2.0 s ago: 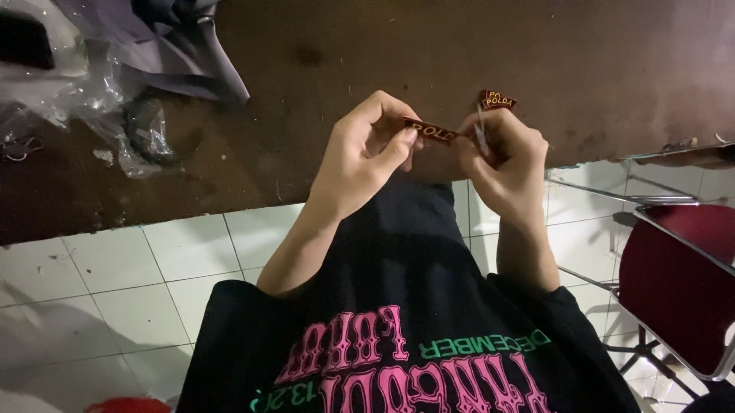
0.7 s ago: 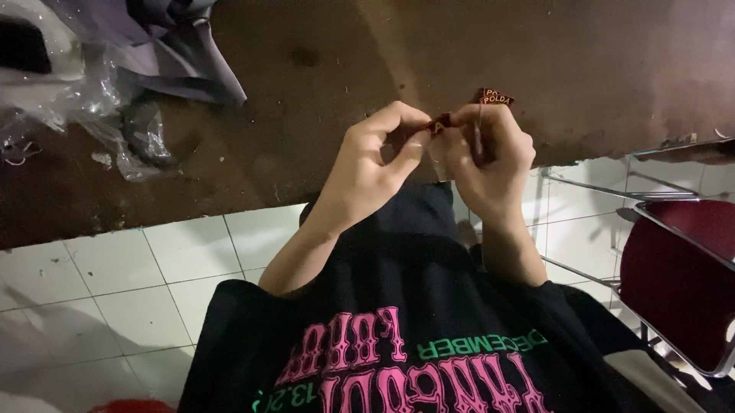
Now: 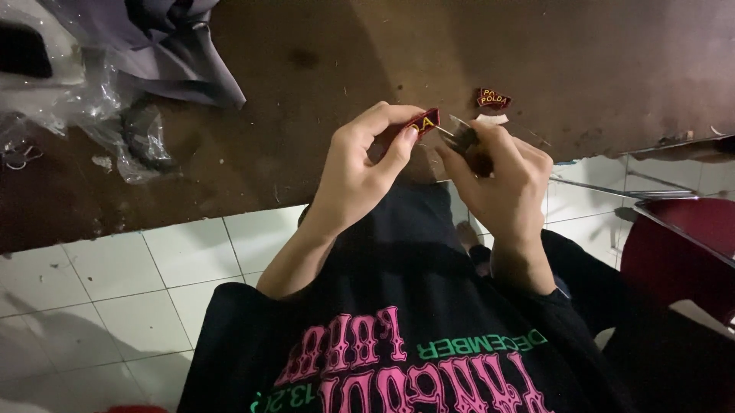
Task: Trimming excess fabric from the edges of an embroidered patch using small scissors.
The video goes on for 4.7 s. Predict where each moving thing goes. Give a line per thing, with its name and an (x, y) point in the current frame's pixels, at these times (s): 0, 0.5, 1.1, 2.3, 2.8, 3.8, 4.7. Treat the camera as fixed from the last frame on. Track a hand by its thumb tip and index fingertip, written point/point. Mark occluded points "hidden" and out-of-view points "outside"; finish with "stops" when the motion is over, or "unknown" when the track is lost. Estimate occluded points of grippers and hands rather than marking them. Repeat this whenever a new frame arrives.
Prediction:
small dark thread scissors: (462, 138) (453, 145) (446, 136) (445, 138) (448, 137) (446, 143) (436, 139)
left hand: (415, 131)/(429, 121) (416, 144)/(431, 136) (418, 133)/(432, 132) (411, 128)/(424, 128) (410, 127)/(423, 129) (404, 128)/(415, 136) (409, 129)/(417, 131)
right hand: (441, 142)/(464, 126) (435, 149)/(456, 128) (431, 140)/(437, 123) (426, 151)/(443, 129) (432, 144)/(439, 132) (424, 151)/(451, 130) (421, 139)/(433, 127)

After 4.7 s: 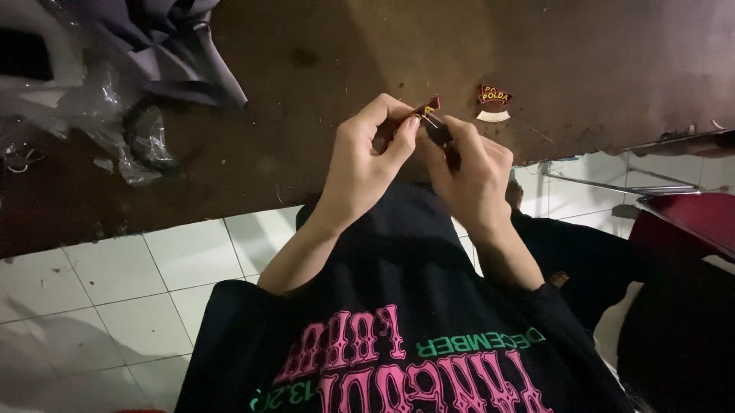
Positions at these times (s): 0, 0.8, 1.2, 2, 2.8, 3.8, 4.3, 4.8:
maroon embroidered POLDA patch: (421, 112) (420, 109) (417, 114) (424, 125) (421, 127) (428, 124) (415, 137) (413, 121)
small dark thread scissors: (440, 133) (445, 130) (446, 130) (464, 133) (503, 115) (542, 102) (474, 129) (481, 133)
left hand: (413, 122)/(421, 125) (412, 116)/(420, 112) (409, 113)/(418, 112) (423, 127)/(422, 120) (415, 132)/(419, 135) (414, 133)/(417, 134) (426, 140)/(428, 140) (430, 137)/(425, 124)
right hand: (424, 133)/(436, 121) (425, 138)/(438, 120) (430, 136)/(440, 120) (439, 124)/(434, 121) (482, 102)/(484, 61) (515, 82)/(479, 109) (451, 116)/(443, 137) (436, 123)/(447, 126)

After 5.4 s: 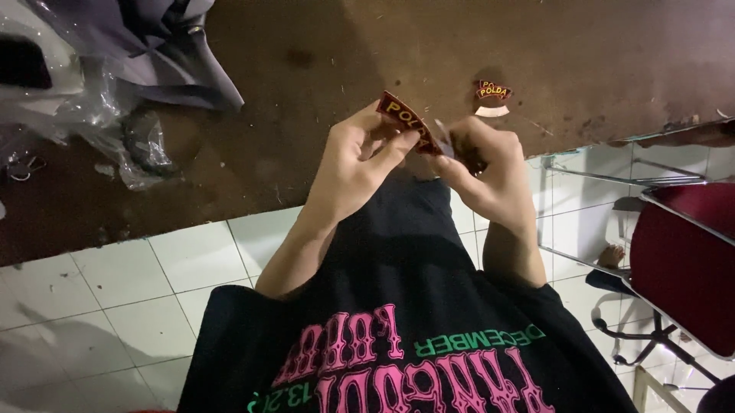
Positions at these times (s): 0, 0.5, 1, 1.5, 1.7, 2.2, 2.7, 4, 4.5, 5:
maroon embroidered POLDA patch: (410, 123) (411, 125) (409, 124) (416, 136) (413, 139) (414, 125) (414, 115) (404, 112) stops
small dark thread scissors: (449, 143) (452, 135) (461, 135) (482, 128) (485, 130) (439, 145) (435, 137) stops
left hand: (419, 134)/(421, 130) (422, 140)/(421, 142) (421, 142)/(418, 137) (402, 131)/(417, 135) (414, 141)/(425, 133) (407, 129)/(421, 120) (406, 122)/(417, 109) (396, 117)/(399, 120) (396, 120)/(403, 118) (397, 120)/(407, 115)
right hand: (429, 160)/(441, 152) (446, 146)/(447, 152) (423, 148)/(430, 138) (447, 135)/(450, 137) (450, 141)/(452, 139) (424, 148)/(445, 143) (427, 135)/(434, 131) (410, 141)/(426, 132) (417, 136)/(423, 127) (421, 140)/(429, 128)

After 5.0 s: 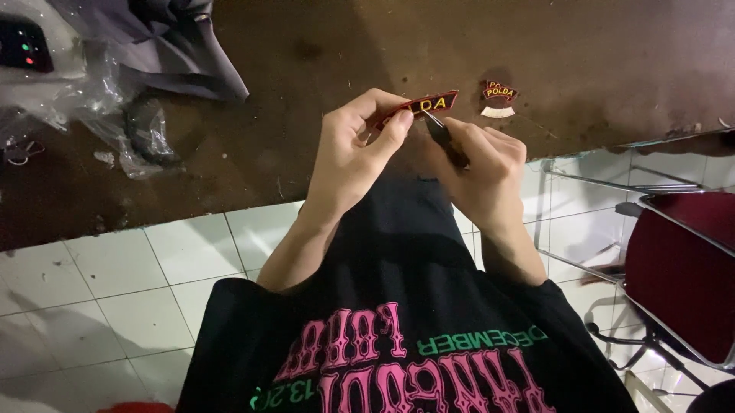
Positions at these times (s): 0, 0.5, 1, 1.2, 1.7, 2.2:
right hand: (430, 137)/(440, 126) (430, 136)/(444, 123) (431, 138)/(442, 124) (422, 143)/(433, 130) (414, 147)/(437, 128) (427, 138)/(440, 125)

